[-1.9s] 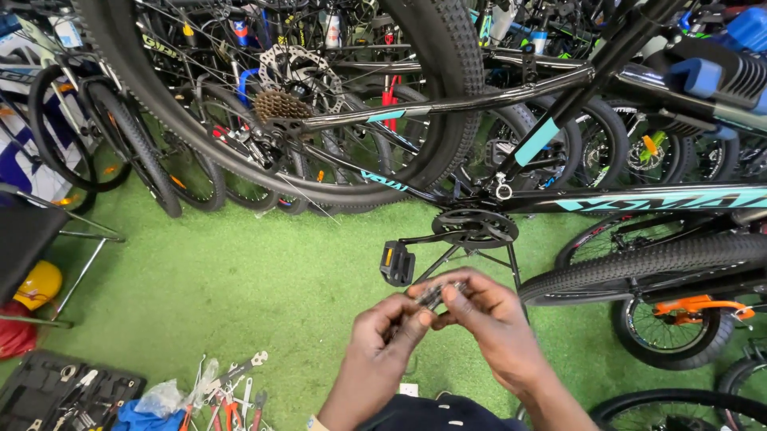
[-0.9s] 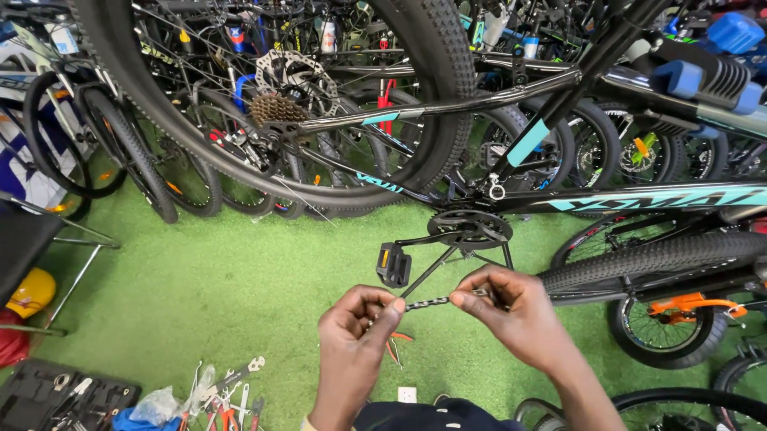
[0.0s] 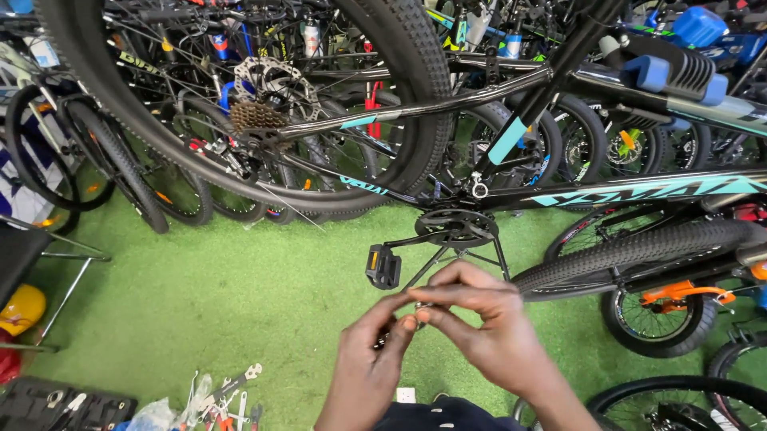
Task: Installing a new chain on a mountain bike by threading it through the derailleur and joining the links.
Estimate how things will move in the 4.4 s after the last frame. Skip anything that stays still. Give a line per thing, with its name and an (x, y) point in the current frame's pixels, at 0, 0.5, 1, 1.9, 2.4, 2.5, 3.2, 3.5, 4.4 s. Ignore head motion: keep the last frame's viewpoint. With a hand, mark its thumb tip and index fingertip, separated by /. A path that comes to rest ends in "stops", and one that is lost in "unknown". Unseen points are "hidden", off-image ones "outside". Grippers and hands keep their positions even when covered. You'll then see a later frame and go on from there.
metal bicycle chain: (415, 314) (419, 314) (400, 299) (287, 278) (195, 277) (188, 274) (261, 208) (289, 195) (284, 178)
left hand: (415, 318)/(420, 292) (423, 319)/(431, 330) (409, 302)/(423, 302) (284, 280)/(307, 278) (166, 273)/(195, 277) (158, 269)/(187, 273) (137, 144)/(170, 143) (166, 112)/(195, 112) (217, 165)/(230, 163)
right hand: (417, 316)/(407, 288) (428, 316)/(434, 280) (410, 318)/(401, 295) (311, 287)/(304, 282) (213, 292)/(219, 292) (205, 290)/(209, 289) (265, 213)/(261, 211) (289, 203)/(291, 198) (284, 185)/(283, 183)

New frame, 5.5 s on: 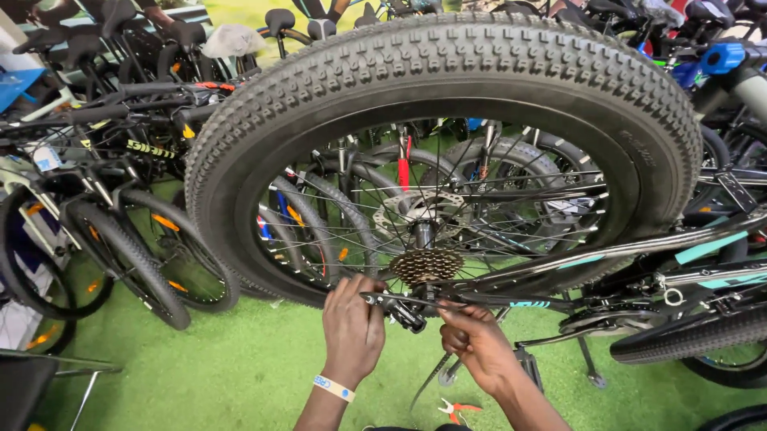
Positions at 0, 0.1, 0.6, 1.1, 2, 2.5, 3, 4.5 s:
metal bicycle chain: (436, 304) (434, 306) (426, 305) (422, 362) (428, 371) (423, 376) (413, 375) (435, 367)
left hand: (372, 304)/(384, 293) (374, 306)/(388, 291) (387, 299)/(390, 297) (392, 311)/(375, 286) (356, 316)/(377, 293) (367, 312)/(378, 322) (380, 317)/(376, 289) (393, 314)/(396, 310)
right hand: (442, 313)/(437, 307) (438, 314)/(437, 310) (428, 320)/(426, 318) (428, 323)/(427, 314) (430, 319)/(424, 313) (430, 325)/(423, 312) (415, 330)/(410, 313) (421, 317)/(424, 324)

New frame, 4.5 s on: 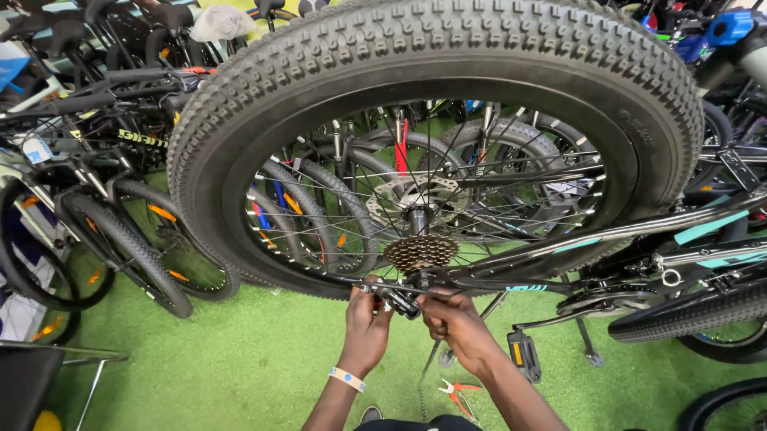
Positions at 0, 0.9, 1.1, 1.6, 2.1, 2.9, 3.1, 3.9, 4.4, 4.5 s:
metal bicycle chain: (433, 351) (420, 351) (415, 346) (406, 355) (417, 355) (389, 357) (381, 350) (387, 320) (390, 315) (392, 314)
left hand: (390, 299)/(393, 296) (388, 297)/(389, 291) (387, 297)/(390, 299) (381, 297)/(385, 291) (383, 297)/(382, 289) (369, 304)/(376, 298) (361, 302)/(375, 291) (360, 299)/(372, 292) (364, 297)/(374, 291) (366, 298)/(373, 291)
right hand: (418, 302)/(421, 309) (422, 321)/(423, 299) (425, 310)/(428, 297) (422, 318)/(425, 298) (428, 319)/(428, 303) (407, 326)/(411, 308) (393, 319)/(399, 304) (406, 318)/(412, 296) (406, 313)/(415, 296) (412, 314)/(422, 300)

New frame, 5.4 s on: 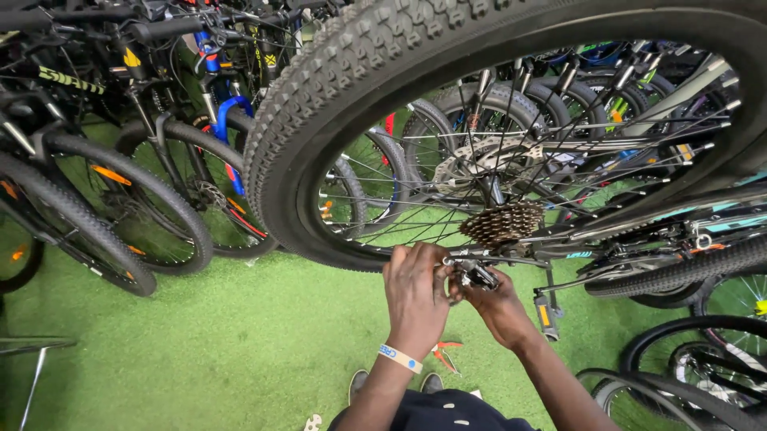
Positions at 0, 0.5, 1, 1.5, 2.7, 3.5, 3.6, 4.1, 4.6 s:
metal bicycle chain: (453, 287) (450, 305) (452, 269) (514, 288) (450, 277) (441, 279) (440, 281) (447, 287) (454, 289)
left hand: (441, 271)/(446, 266) (423, 244)/(432, 239) (431, 226)/(439, 219) (459, 190)/(455, 184) (432, 264)/(421, 255) (425, 261)/(413, 261) (428, 262)/(415, 263) (422, 266)/(413, 263) (422, 262)/(413, 252)
right hand: (460, 290)/(466, 277) (455, 282)/(475, 272) (450, 291)/(446, 276) (547, 247)/(540, 207) (454, 243)/(440, 238) (463, 241)/(442, 237) (466, 243)/(447, 244) (447, 245)/(441, 253) (441, 248)/(449, 244)

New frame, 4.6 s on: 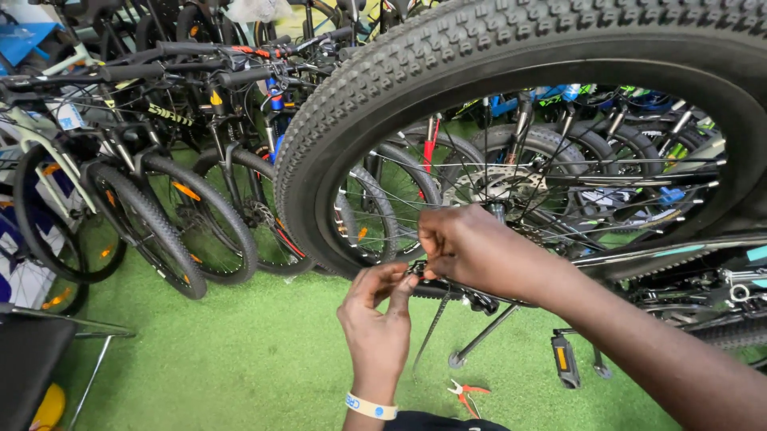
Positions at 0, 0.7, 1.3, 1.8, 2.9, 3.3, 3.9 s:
metal bicycle chain: (441, 305) (366, 286) (421, 302) (444, 311) (462, 312) (426, 298) (403, 295)
left hand: (414, 278)/(408, 269) (246, 326)/(242, 323) (331, 370)/(318, 355) (413, 285)/(413, 267) (437, 259)/(442, 251) (448, 254)/(456, 270) (459, 270)/(465, 277)
right hand: (434, 268)/(438, 263) (540, 338)/(549, 346) (428, 311)/(420, 315) (484, 354)/(487, 352) (490, 308)/(485, 304) (478, 303)/(487, 301) (472, 287)/(463, 275)

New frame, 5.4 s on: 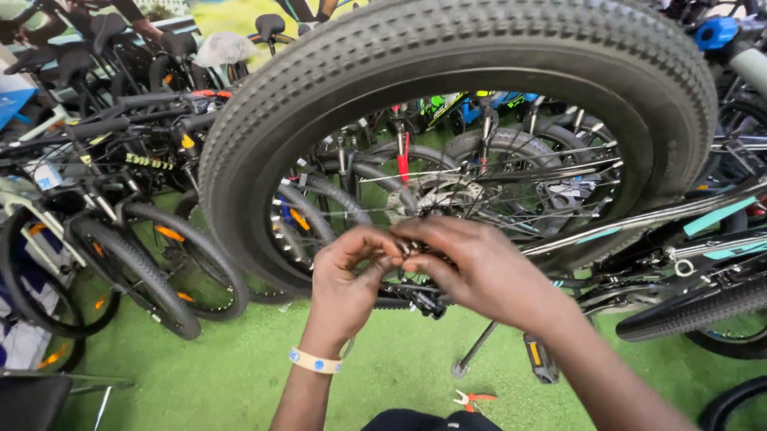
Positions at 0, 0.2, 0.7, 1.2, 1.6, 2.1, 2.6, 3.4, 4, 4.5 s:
metal bicycle chain: (395, 261) (389, 264) (366, 292) (388, 281) (381, 277) (375, 298) (395, 279) (449, 269) (443, 287) (384, 334)
left hand: (400, 257)/(399, 256) (391, 256)/(384, 254) (342, 316)/(354, 313) (359, 271)/(366, 261) (360, 256)/(369, 255) (372, 308)/(375, 307) (368, 285)/(373, 268) (433, 269)/(447, 255) (439, 261)/(466, 268) (432, 276)/(453, 267)
right hand: (405, 266)/(395, 234) (410, 255)/(411, 244) (420, 245)/(424, 239) (415, 243)/(418, 232) (413, 264)/(413, 258) (444, 235)/(457, 226) (498, 226)/(488, 221) (546, 237)/(542, 234) (553, 247)/(557, 240) (416, 377)/(411, 332)

